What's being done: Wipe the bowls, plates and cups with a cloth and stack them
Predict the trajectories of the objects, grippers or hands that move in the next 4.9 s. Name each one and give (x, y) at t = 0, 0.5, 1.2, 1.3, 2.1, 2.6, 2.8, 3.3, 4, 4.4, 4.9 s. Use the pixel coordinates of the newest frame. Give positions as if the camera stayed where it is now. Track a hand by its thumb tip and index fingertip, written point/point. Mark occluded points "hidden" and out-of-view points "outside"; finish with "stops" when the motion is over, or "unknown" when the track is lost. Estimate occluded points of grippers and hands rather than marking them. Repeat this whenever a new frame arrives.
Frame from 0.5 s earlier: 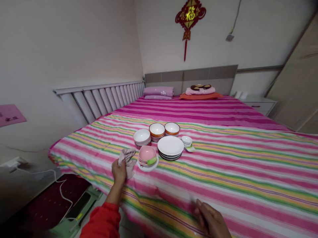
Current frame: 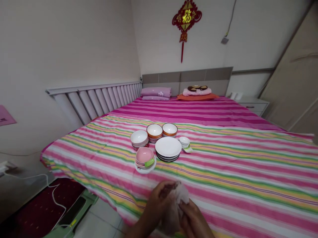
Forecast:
light grey cloth: (176, 204) (189, 198) (154, 167) (154, 166) (153, 161) (172, 171) (189, 187) (199, 183) (209, 191) (201, 202) (200, 194)
pink bowl with green leaf handle: (145, 155) (145, 155) (144, 155) (144, 155) (144, 154) (161, 159) (172, 168) (190, 188) (194, 200) (192, 188) (192, 199)
left hand: (174, 191)/(174, 184) (143, 159)/(152, 166) (145, 163)/(150, 168) (146, 163)/(150, 168) (147, 163)/(154, 167) (149, 159)/(162, 155) (160, 163)/(174, 161) (185, 174)/(196, 172) (189, 177)/(202, 182) (184, 177)/(200, 184) (186, 180)/(197, 178)
right hand: (180, 198)/(173, 186) (188, 183)/(182, 182) (150, 155)/(153, 157) (150, 155)/(153, 156) (150, 152)/(155, 155) (170, 159)/(175, 165) (187, 168)/(190, 173) (193, 187)/(189, 177) (205, 202)/(195, 186) (190, 211)/(187, 203) (194, 191)/(193, 186)

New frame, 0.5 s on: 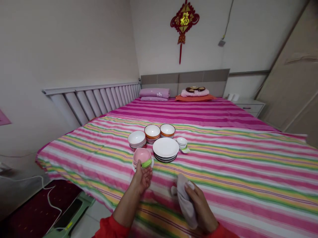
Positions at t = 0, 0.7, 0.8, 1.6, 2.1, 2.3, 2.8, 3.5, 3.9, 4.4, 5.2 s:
light grey cloth: (184, 198) (151, 168) (152, 167) (150, 162) (168, 172) (185, 188) (195, 184) (204, 192) (196, 203) (196, 194) (195, 194)
pink bowl with green leaf handle: (142, 156) (142, 156) (142, 156) (141, 155) (158, 160) (169, 169) (187, 189) (190, 201) (188, 189) (188, 200) (186, 200)
left hand: (140, 160)/(150, 168) (143, 164)/(147, 169) (143, 164)/(147, 170) (144, 165)/(152, 168) (146, 160)/(159, 156) (158, 164)/(171, 163) (182, 175)/(193, 173) (186, 178)/(199, 182) (181, 178)/(197, 185) (183, 181)/(194, 179) (182, 179)/(194, 182)
right hand: (184, 183)/(179, 183) (148, 156)/(150, 158) (148, 157)/(151, 157) (148, 153)/(152, 156) (167, 160)/(172, 166) (184, 169)/(187, 174) (189, 188)/(186, 178) (202, 203)/(192, 187) (186, 212)/(184, 204) (191, 192)/(190, 187) (199, 211)/(182, 193)

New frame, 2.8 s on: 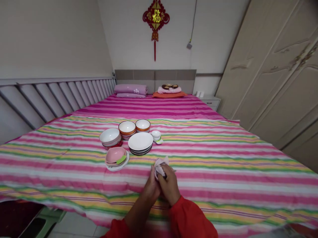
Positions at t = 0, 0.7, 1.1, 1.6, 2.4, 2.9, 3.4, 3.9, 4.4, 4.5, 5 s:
light grey cloth: (160, 167) (165, 170) (159, 180) (159, 174) (160, 174) (163, 177) (169, 194) (175, 164) (161, 181) (164, 179) (166, 166)
pink bowl with green leaf handle: (158, 174) (159, 183) (158, 174) (158, 182) (156, 182) (157, 178) (165, 177) (164, 174) (156, 167) (157, 167) (156, 171)
left hand: (153, 163)/(163, 160) (156, 165)/(168, 167) (153, 166)/(166, 169) (154, 168)/(164, 165) (152, 167)/(163, 167) (154, 167)/(166, 170) (159, 172)/(164, 169) (161, 171)/(164, 171) (150, 165)/(156, 161) (149, 165)/(153, 159) (151, 169)/(153, 159)
right hand: (159, 172)/(157, 165) (168, 181)/(160, 171) (154, 192)/(154, 187) (159, 175)/(159, 172) (166, 189)/(152, 178) (161, 191)/(158, 189) (172, 163)/(167, 166) (176, 158)/(171, 158) (159, 194)/(152, 183) (161, 193)/(155, 181) (163, 175)/(160, 162)

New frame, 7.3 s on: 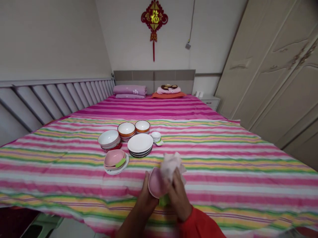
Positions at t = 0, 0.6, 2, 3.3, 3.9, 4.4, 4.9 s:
light grey cloth: (172, 166) (158, 184) (166, 168) (165, 170) (165, 171) (164, 168) (169, 166)
pink bowl with green leaf handle: (158, 183) (150, 172) (227, 152) (229, 158) stops
shallow pink dish with green leaf handle: (115, 159) (115, 159) (115, 159) (115, 159) (115, 159) (132, 158) (159, 172)
left hand: (149, 171)/(159, 167) (144, 164)/(152, 163) (168, 168)/(168, 167) (119, 164)/(123, 168) (118, 161)/(120, 163) (133, 167)/(132, 170) (155, 174)/(152, 163)
right hand: (165, 179)/(164, 166) (158, 198)/(152, 184) (228, 157)/(231, 162) (166, 179)/(169, 171) (167, 180)/(169, 171) (162, 173)/(167, 167) (170, 169)/(172, 163)

